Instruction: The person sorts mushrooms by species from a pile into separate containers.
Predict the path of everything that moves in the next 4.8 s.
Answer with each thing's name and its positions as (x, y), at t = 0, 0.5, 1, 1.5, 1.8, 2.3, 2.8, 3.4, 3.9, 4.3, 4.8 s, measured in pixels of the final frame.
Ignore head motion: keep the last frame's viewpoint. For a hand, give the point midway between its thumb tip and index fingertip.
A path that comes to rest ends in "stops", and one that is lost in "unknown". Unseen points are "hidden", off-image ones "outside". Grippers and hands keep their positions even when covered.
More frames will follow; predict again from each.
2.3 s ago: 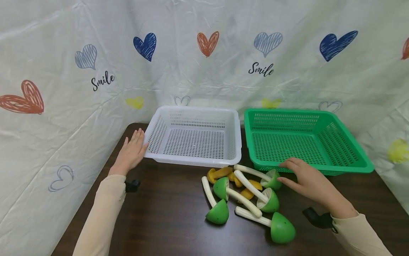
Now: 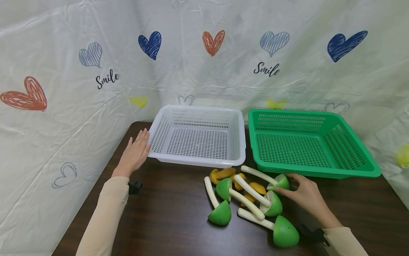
green-capped toy mushroom with white stem: (271, 181) (275, 180) (272, 178) (263, 164) (250, 156) (233, 145) (225, 143) (216, 147) (216, 154) (216, 149) (216, 150)
right hand: (286, 182) (291, 182) (289, 180) (279, 165) (266, 157) (248, 145) (237, 143) (227, 147) (225, 149) (228, 149) (242, 151)

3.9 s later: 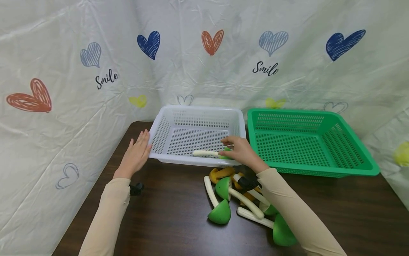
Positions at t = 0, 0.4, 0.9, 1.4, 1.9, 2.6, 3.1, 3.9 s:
right hand: (224, 148) (227, 148) (241, 150) (260, 161) (275, 175) (288, 191) (283, 197) (277, 199)

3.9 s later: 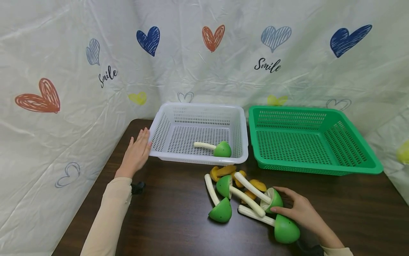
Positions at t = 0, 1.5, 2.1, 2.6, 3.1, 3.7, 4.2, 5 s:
green-capped toy mushroom with white stem: (263, 196) (265, 195) (267, 194) (266, 191) (267, 188) (264, 182) (260, 175) (241, 158)
right hand: (278, 198) (279, 195) (281, 194) (281, 192) (280, 189) (280, 184) (277, 176) (257, 159)

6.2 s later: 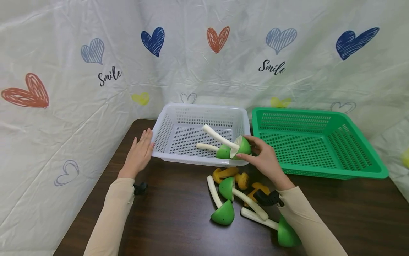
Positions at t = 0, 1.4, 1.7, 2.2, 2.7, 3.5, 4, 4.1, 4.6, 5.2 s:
green-capped toy mushroom with white stem: (233, 145) (223, 148) (210, 147) stops
right hand: (245, 146) (238, 146) (240, 147) (250, 151) (269, 164) (294, 195) (300, 218) (299, 221) (294, 226) (292, 225)

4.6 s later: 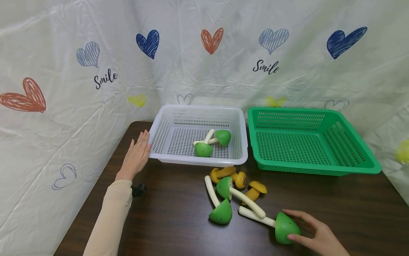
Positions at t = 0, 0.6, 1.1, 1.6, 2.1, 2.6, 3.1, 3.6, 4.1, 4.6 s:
green-capped toy mushroom with white stem: (278, 225) (278, 223) (279, 222) (280, 220) (281, 219) (281, 214) (282, 209) (284, 207) (287, 203) (291, 202)
right hand: (291, 223) (289, 222) (289, 222) (290, 219) (291, 218) (294, 214) (296, 209) (298, 206) (303, 203) (307, 200)

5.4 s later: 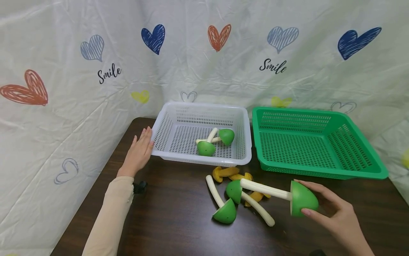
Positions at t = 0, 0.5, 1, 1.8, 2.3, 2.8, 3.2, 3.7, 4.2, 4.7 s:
green-capped toy mushroom with white stem: (291, 196) (281, 186) (271, 183) (258, 175) (250, 167) (242, 160) (236, 156) (229, 150) (225, 146) (223, 146)
right hand: (309, 195) (297, 184) (286, 182) (274, 175) (264, 167) (255, 160) (250, 156) (241, 149) (236, 145) (234, 144)

